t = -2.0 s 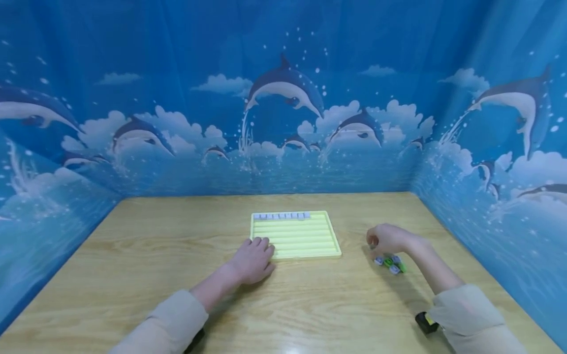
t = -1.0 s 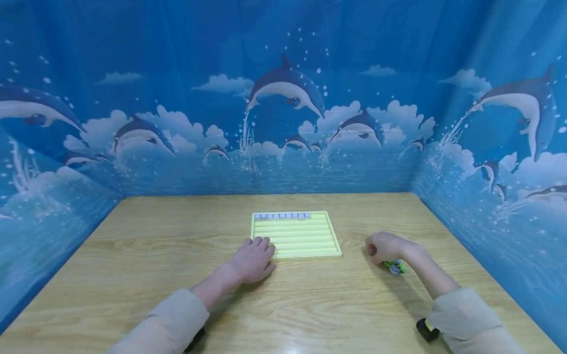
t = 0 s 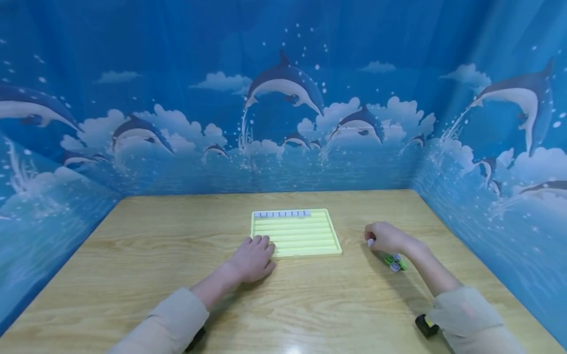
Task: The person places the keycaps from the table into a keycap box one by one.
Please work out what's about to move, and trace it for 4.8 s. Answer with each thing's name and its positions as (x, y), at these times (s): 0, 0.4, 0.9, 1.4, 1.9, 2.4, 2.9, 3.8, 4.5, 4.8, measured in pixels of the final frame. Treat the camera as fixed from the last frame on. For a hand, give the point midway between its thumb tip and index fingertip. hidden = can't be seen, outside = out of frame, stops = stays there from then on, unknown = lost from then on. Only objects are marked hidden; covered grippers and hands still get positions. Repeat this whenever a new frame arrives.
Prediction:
light purple keycap: (370, 242) (364, 234) (356, 227) (348, 222) (339, 220) (330, 213) (319, 210) (313, 213) stops
right hand: (368, 244) (361, 234) (353, 227) (343, 224) (335, 221) (327, 214) (317, 211) (314, 214) stops

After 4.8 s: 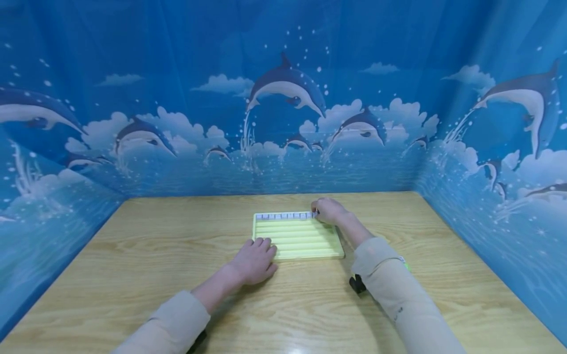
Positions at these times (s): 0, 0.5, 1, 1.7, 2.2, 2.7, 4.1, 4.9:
light purple keycap: (399, 260) (399, 260) (399, 260) (399, 260) hidden hidden (383, 231) (359, 221)
right hand: (313, 215) (319, 212) (342, 220) (371, 239) (393, 257) (397, 260) (381, 233) (356, 221)

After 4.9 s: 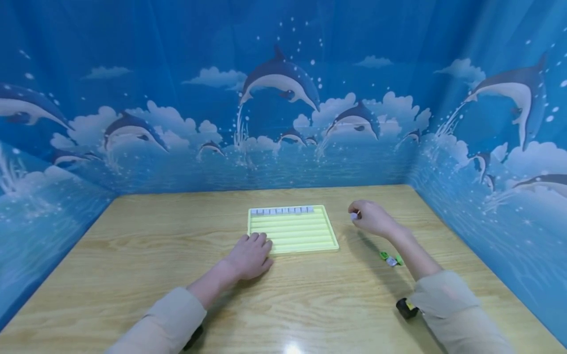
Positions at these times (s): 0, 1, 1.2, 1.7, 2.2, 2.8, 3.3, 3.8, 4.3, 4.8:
light purple keycap: (353, 215) (328, 204) (324, 203) (319, 206) (316, 208) stops
right hand: (351, 215) (325, 205) (323, 205) (318, 209) (318, 210) (318, 211) (316, 211) (313, 210) (323, 210) (345, 216)

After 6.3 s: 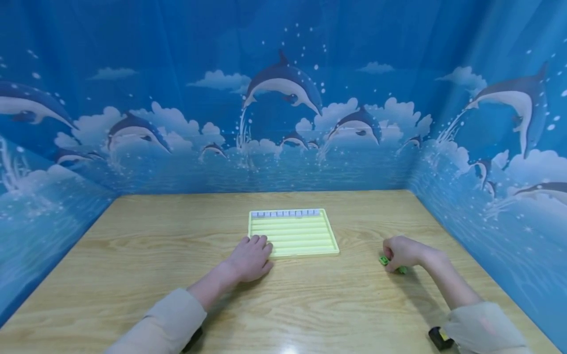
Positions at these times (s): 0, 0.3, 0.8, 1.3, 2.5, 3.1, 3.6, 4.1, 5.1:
light purple keycap: hidden hidden hidden (374, 249) (334, 230) (320, 226) (307, 225) (299, 224) (282, 218)
right hand: (388, 266) (389, 264) (386, 259) (371, 253) (330, 232) (317, 229) (303, 230) (294, 227) (279, 220)

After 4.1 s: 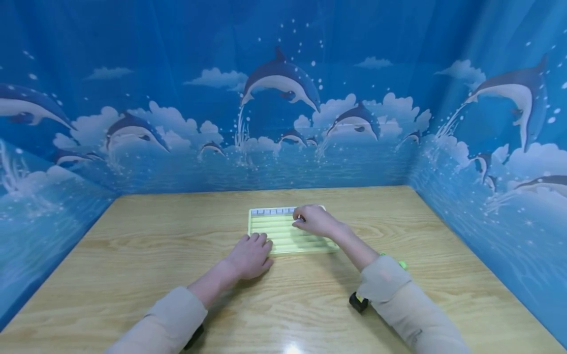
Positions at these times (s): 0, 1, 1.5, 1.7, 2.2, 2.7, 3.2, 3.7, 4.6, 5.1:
light purple keycap: (299, 221) (282, 216) (269, 214) (264, 214) (260, 215) (258, 216) stops
right hand: (293, 224) (278, 218) (266, 217) (262, 218) (258, 218) (258, 218) (258, 219) (257, 220) (253, 216) (277, 215)

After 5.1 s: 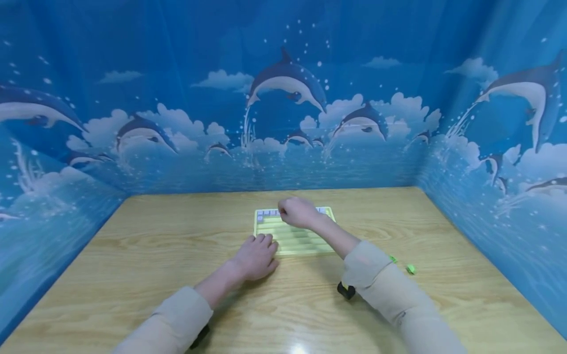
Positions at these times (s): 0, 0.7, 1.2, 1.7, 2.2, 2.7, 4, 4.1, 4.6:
green keycap: (392, 259) (392, 259) (392, 259) (392, 259) (392, 259) (391, 259) (372, 237) (370, 235) (358, 231)
right hand: (282, 216) (329, 225) (370, 226) (385, 246) (386, 262) (388, 263) (371, 239) (369, 237) (356, 233)

